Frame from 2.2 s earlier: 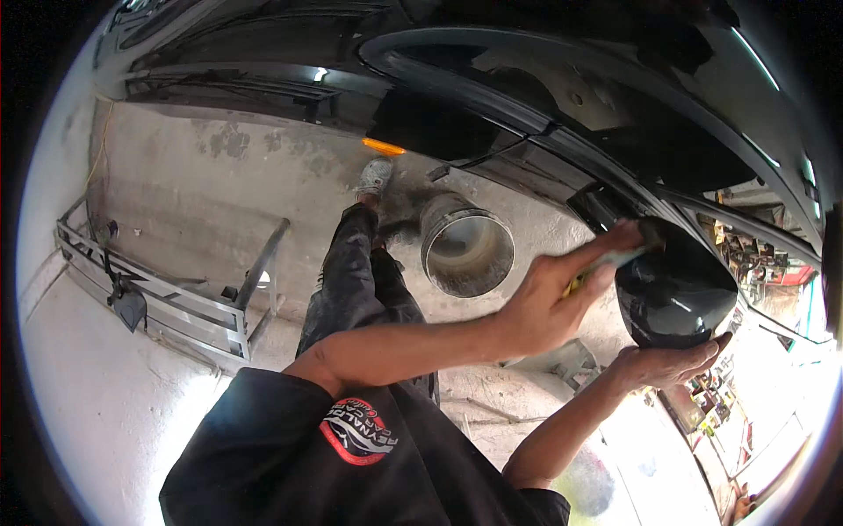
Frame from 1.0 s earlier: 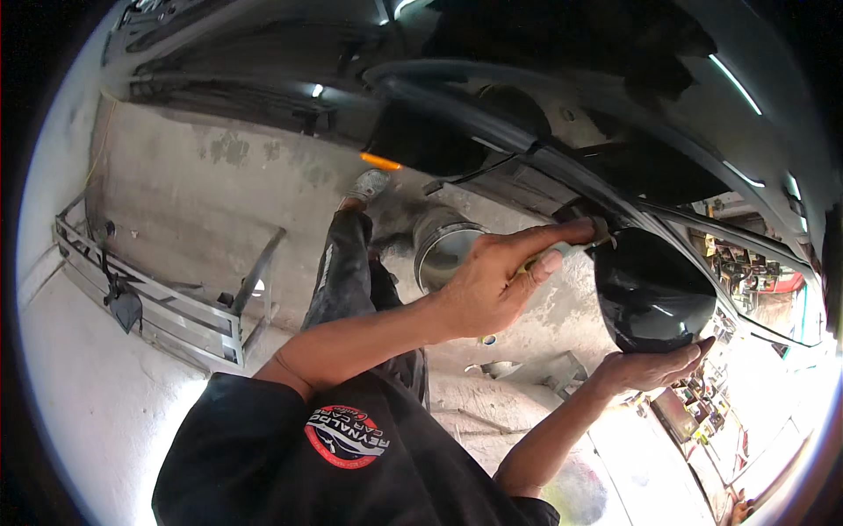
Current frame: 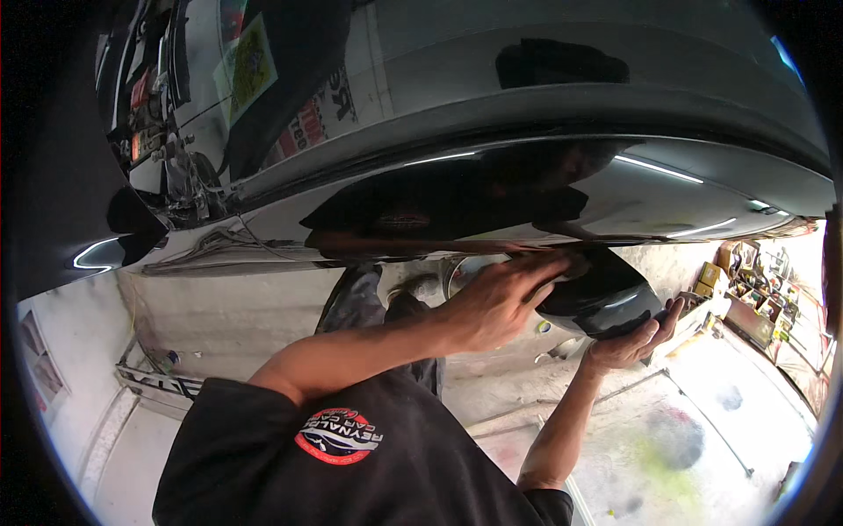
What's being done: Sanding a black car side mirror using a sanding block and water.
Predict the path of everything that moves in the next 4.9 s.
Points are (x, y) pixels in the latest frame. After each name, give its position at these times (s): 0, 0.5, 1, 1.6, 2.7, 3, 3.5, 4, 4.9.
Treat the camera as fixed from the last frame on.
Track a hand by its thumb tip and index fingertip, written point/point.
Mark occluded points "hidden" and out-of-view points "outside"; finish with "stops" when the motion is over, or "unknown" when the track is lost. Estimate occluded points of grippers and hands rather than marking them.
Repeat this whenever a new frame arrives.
yellow sanding block wrapped in grey sandpaper: (558, 274) (567, 284) (619, 296) (575, 306) (567, 316) (591, 321) (644, 300) (568, 294) (548, 246)
left hand: (562, 282)/(577, 258) (557, 301)/(583, 267) (584, 316)/(636, 281) (553, 320)/(598, 297) (556, 325)/(590, 304) (576, 327)/(613, 311) (614, 315)/(649, 297) (579, 300)/(589, 278) (550, 262)/(559, 241)

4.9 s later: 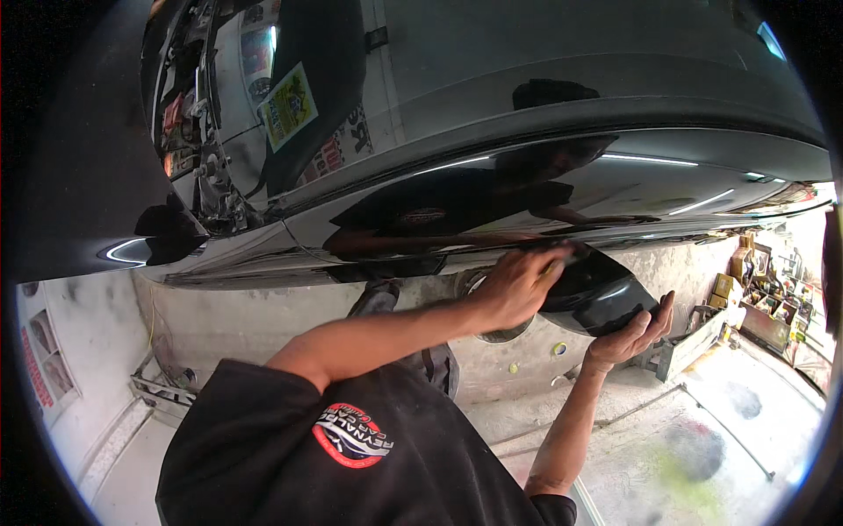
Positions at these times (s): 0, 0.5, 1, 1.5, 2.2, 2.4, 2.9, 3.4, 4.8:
yellow sanding block wrapped in grey sandpaper: (558, 260) (563, 272) (571, 301) (610, 283) (572, 293) (552, 300) (554, 305) (573, 283) (624, 321)
left hand: (561, 274)/(568, 256) (563, 284)/(577, 260) (561, 318)/(587, 284) (588, 300)/(618, 271) (581, 310)/(565, 305) (567, 313)/(552, 301) (571, 310)/(558, 304) (584, 298)/(569, 292) (596, 334)/(625, 311)
right hand: (654, 318)/(678, 295) (656, 322)/(678, 299) (657, 322)/(680, 301) (654, 321)/(678, 298) (673, 337)/(699, 321) (669, 337)/(696, 324) (670, 340)/(696, 326) (670, 338)/(697, 324) (670, 333)/(695, 317)

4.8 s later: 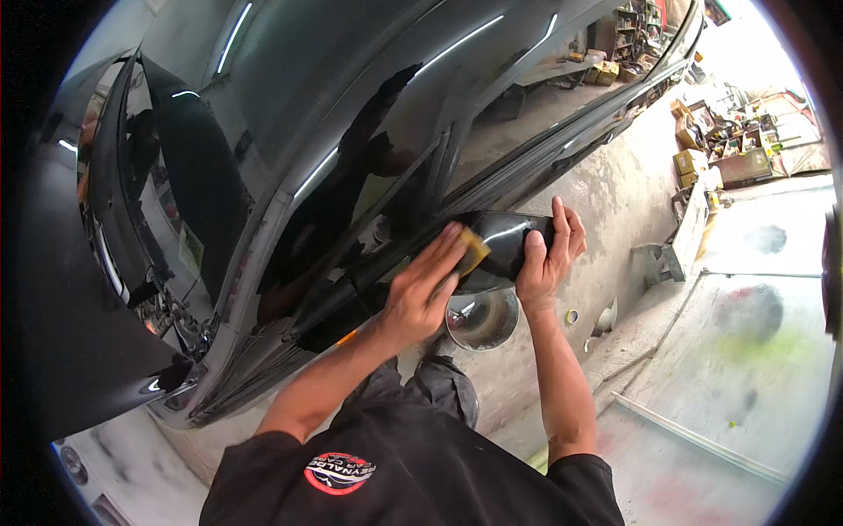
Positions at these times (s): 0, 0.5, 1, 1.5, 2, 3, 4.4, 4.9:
yellow sanding block wrapped in grey sandpaper: (464, 256) (463, 240) (432, 276) (417, 253) (413, 282) (420, 275) (449, 241) (419, 240)
left hand: (448, 283)/(456, 248) (449, 264)/(464, 230) (430, 286)/(439, 257) (428, 263)/(427, 268) (422, 271)/(423, 272) (432, 267)/(438, 255) (441, 262)/(449, 223) (418, 238)/(426, 227)
right hand: (535, 235)/(558, 203) (532, 233)/(555, 200) (533, 233)/(558, 201) (538, 238)/(563, 208) (543, 244)/(569, 213) (539, 237)/(562, 203) (525, 236)/(543, 202) (521, 234)/(541, 200)

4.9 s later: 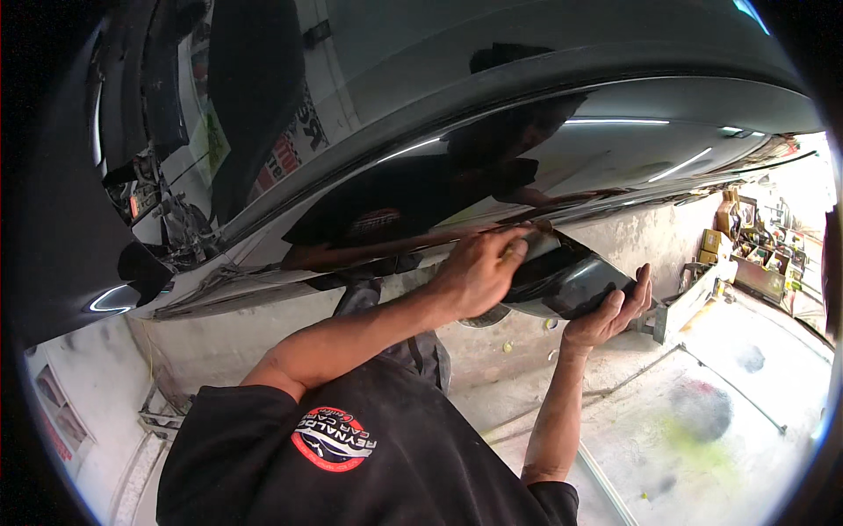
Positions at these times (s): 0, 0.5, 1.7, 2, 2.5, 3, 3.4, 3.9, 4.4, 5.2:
yellow sanding block wrapped in grey sandpaper: (529, 245) (518, 287) (596, 305) (595, 285) (599, 296) (515, 259) (500, 291) (491, 282) (484, 307) (493, 261)
left hand: (534, 246)/(539, 232) (509, 302)/(529, 271) (565, 316)/(596, 285) (561, 301)/(602, 270) (558, 298)/(614, 272) (512, 297)/(528, 261) (490, 318)/(500, 278) (487, 305)/(492, 264) (479, 311)/(483, 282) (495, 269)/(508, 244)

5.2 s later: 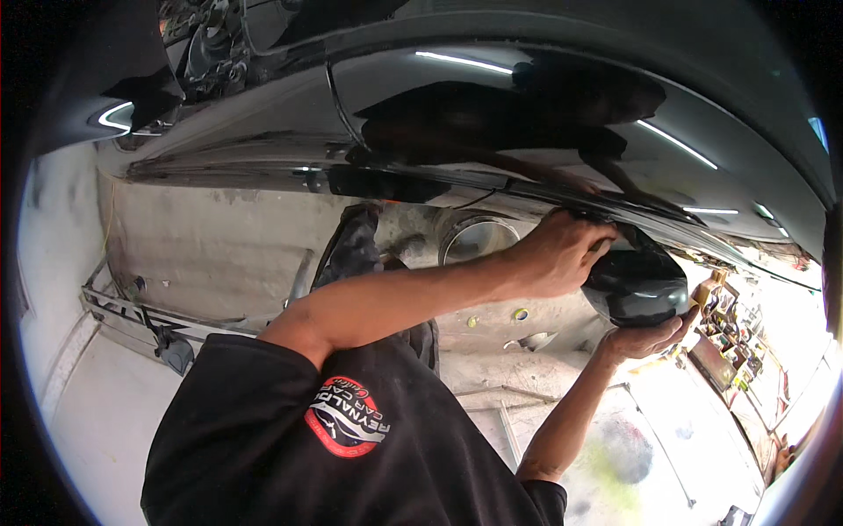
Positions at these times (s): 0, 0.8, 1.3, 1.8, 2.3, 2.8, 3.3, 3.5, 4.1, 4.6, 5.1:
yellow sanding block wrapped in grey sandpaper: (606, 242) (620, 248) (624, 254) (628, 259) (653, 283) (538, 286) (499, 378) (504, 358) (560, 379) (606, 415) (655, 362)
left hand: (609, 251)/(624, 232) (622, 256)/(633, 238) (619, 243)/(621, 229) (606, 269)/(629, 249) (629, 289)/(665, 268) (531, 308)/(556, 288) (506, 391)/(519, 377) (614, 374)/(633, 357) (625, 322)/(637, 298) (584, 311)/(599, 295) (611, 309)/(637, 277)
right hand: (682, 323)/(700, 306) (685, 320)/(704, 303) (685, 317)/(703, 300) (684, 322)/(701, 302) (687, 322)/(703, 304) (671, 340)/(696, 333) (485, 376)/(505, 353) (502, 364)/(505, 355) (562, 384)/(569, 369) (604, 409)/(615, 399) (666, 357)/(669, 336)

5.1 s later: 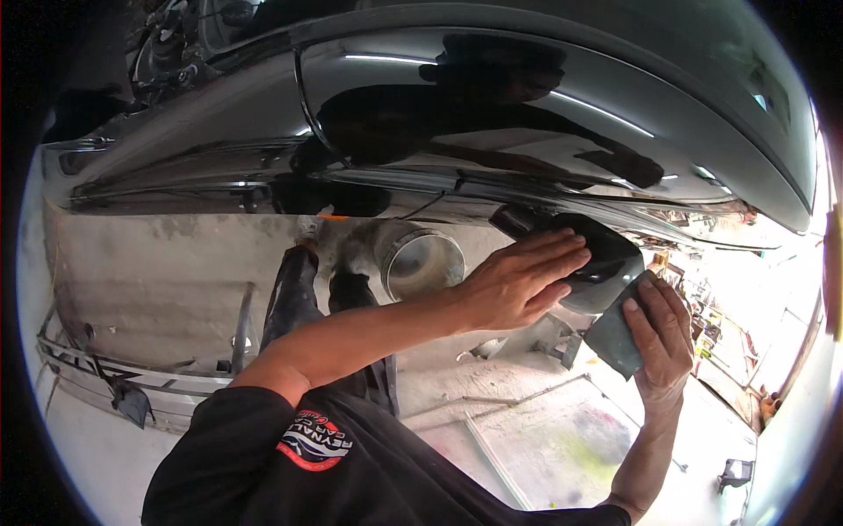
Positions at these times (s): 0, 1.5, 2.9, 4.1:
yellow sanding block wrapped in grey sandpaper: (624, 329) (543, 261) (574, 253) (571, 300)
left hand: (570, 289)/(591, 252) (456, 273)/(469, 256) (464, 274)/(476, 256) (501, 318)/(524, 288)
right hand: (633, 322)/(634, 300) (588, 265)/(535, 245) (605, 244)/(576, 222) (589, 305)/(577, 266)

